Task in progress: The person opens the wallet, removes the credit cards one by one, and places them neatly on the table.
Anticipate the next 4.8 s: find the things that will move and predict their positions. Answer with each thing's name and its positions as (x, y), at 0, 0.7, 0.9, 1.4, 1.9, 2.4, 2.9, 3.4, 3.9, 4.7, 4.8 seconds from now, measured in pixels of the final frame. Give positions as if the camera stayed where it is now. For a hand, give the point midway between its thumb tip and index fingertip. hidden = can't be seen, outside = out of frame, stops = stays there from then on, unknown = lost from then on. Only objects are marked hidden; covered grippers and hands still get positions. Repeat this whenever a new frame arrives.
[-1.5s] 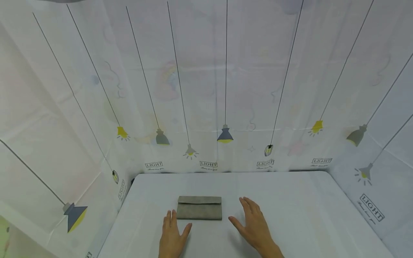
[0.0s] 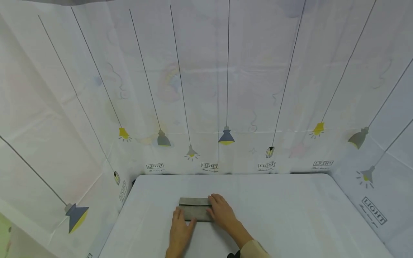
right hand: (214, 201) (212, 204) (211, 203) (211, 202) (212, 202) (212, 201) (212, 200) (213, 198) (213, 199) (218, 195) (219, 195)

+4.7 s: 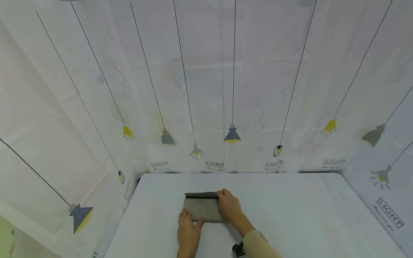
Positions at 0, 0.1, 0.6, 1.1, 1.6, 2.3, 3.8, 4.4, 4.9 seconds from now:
left hand: (201, 212) (202, 212) (202, 213) (202, 213) (198, 212) (190, 202) (186, 208) (185, 228) (187, 232)
right hand: (224, 195) (224, 194) (230, 194) stops

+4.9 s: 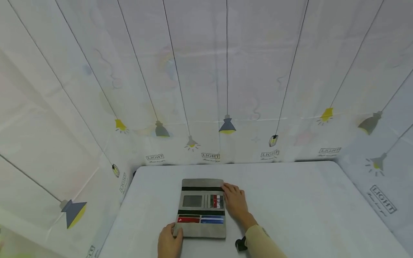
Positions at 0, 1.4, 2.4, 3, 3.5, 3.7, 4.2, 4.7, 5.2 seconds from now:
left hand: (184, 224) (187, 226) (188, 225) (191, 227) stops
right hand: (227, 188) (226, 189) (224, 210) (223, 219) stops

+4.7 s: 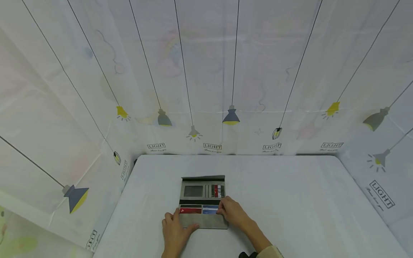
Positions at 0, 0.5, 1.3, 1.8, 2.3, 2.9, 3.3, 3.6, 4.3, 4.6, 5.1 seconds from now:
right hand: (223, 210) (223, 209) (223, 206) (224, 206) (225, 208) (225, 206) (226, 204) (225, 205) (226, 206) (226, 203) (226, 201)

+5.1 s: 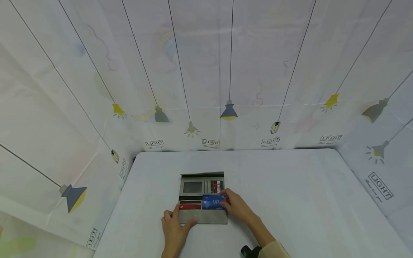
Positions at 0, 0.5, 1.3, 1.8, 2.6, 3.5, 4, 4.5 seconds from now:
blue VIP card: (214, 202) (214, 200) (222, 192) (235, 184) (239, 171) (237, 165) stops
right hand: (225, 196) (226, 197) (235, 191) (248, 186) (250, 173) (248, 165) stops

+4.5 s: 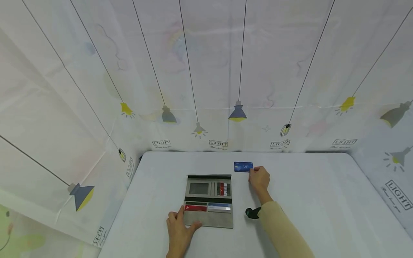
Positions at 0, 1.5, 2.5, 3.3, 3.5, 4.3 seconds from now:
right hand: (258, 168) (250, 172) (223, 189) (210, 205) (208, 207) (206, 206)

